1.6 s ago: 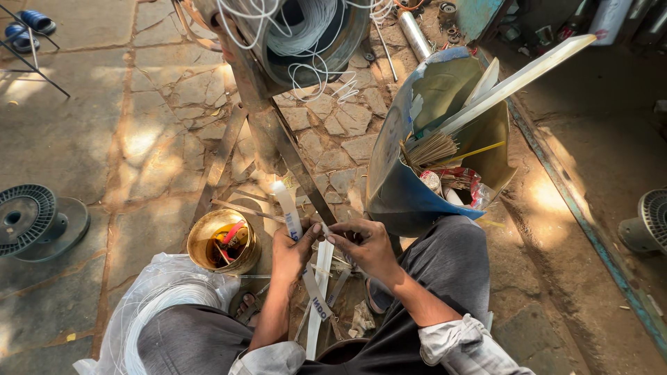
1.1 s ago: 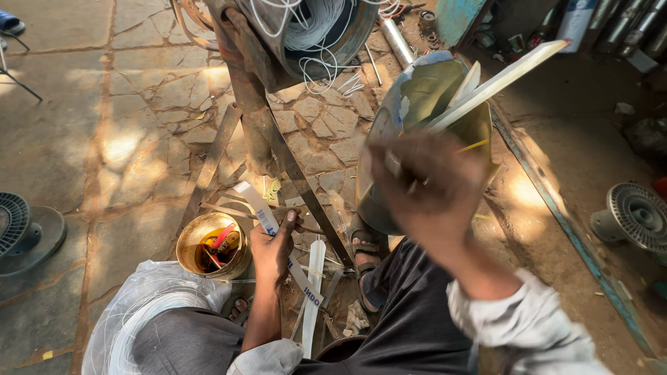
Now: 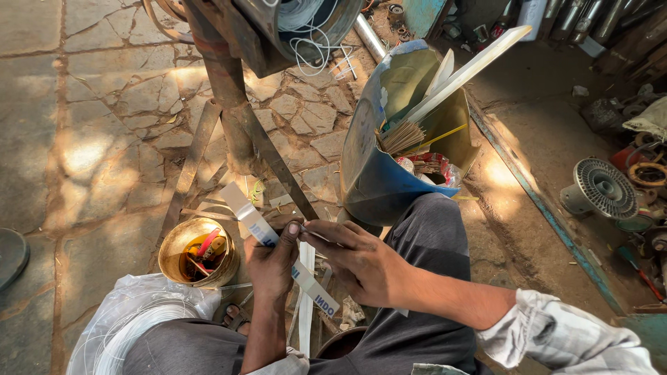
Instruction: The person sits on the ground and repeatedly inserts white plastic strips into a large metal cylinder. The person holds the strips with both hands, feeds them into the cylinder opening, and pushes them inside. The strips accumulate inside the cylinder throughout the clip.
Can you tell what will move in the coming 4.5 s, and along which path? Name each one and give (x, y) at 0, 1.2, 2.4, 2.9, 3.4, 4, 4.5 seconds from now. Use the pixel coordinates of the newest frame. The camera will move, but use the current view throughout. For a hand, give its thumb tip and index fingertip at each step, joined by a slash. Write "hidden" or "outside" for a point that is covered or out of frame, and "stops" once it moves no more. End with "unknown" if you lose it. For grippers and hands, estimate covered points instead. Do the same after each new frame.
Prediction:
short white plastic strip with blue print: hidden hidden hidden hidden (337, 32) (320, 23) hidden
right hand: (335, 265)/(302, 235) (336, 70)/(333, 50) (343, 73)/(329, 30) (335, 67)/(316, 21) (352, 80)/(362, 37) (326, 44)/(329, 16) (322, 19)/(344, 22)

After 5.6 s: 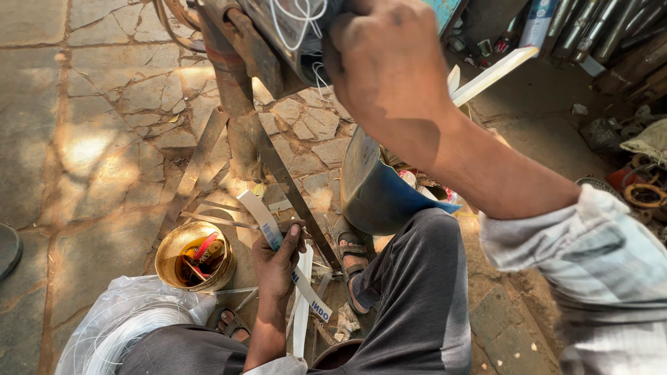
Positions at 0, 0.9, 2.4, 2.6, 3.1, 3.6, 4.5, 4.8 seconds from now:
right hand: (337, 49)/(347, 58) (346, 53)/(353, 62) (371, 74)/(331, 9) (368, 97)/(335, 13) (366, 84)/(383, 76) (372, 68)/(376, 61) (317, 64)/(318, 62) (279, 34)/(289, 38)

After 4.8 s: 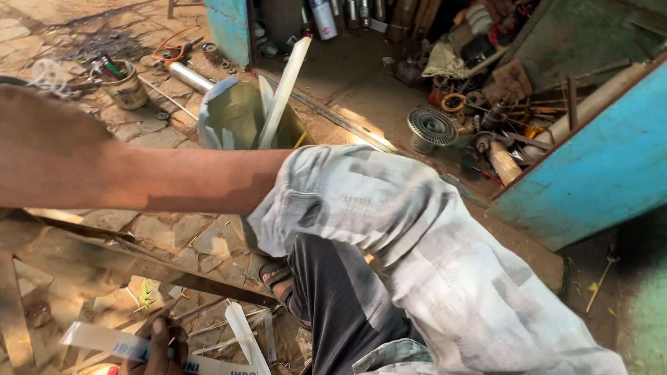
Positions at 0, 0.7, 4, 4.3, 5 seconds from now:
long white plastic strip with blue lettering: (162, 354) (160, 352) (174, 351) (178, 348) (182, 348)
left hand: (158, 310)/(165, 304) (158, 308)/(168, 302) (169, 315)/(176, 306) stops

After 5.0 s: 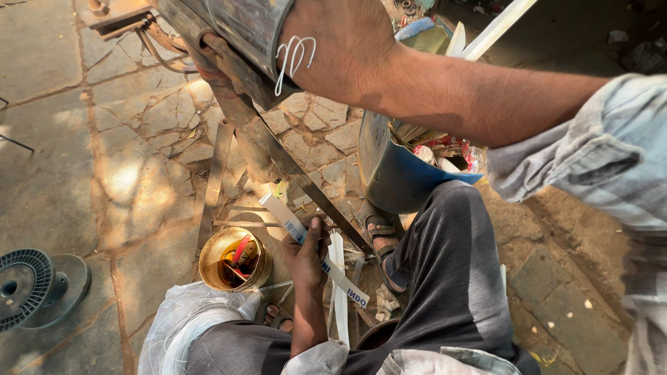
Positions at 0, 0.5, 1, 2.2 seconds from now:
long white plastic strip with blue lettering: (315, 252) (320, 242) (342, 223) (327, 256)
left hand: (313, 222)/(322, 218) (313, 220)/(334, 221) (333, 222)/(347, 229) (324, 226)/(320, 222)
right hand: (301, 45)/(313, 48) (332, 201)/(331, 191) (344, 200)/(341, 203) (336, 225)/(332, 213)

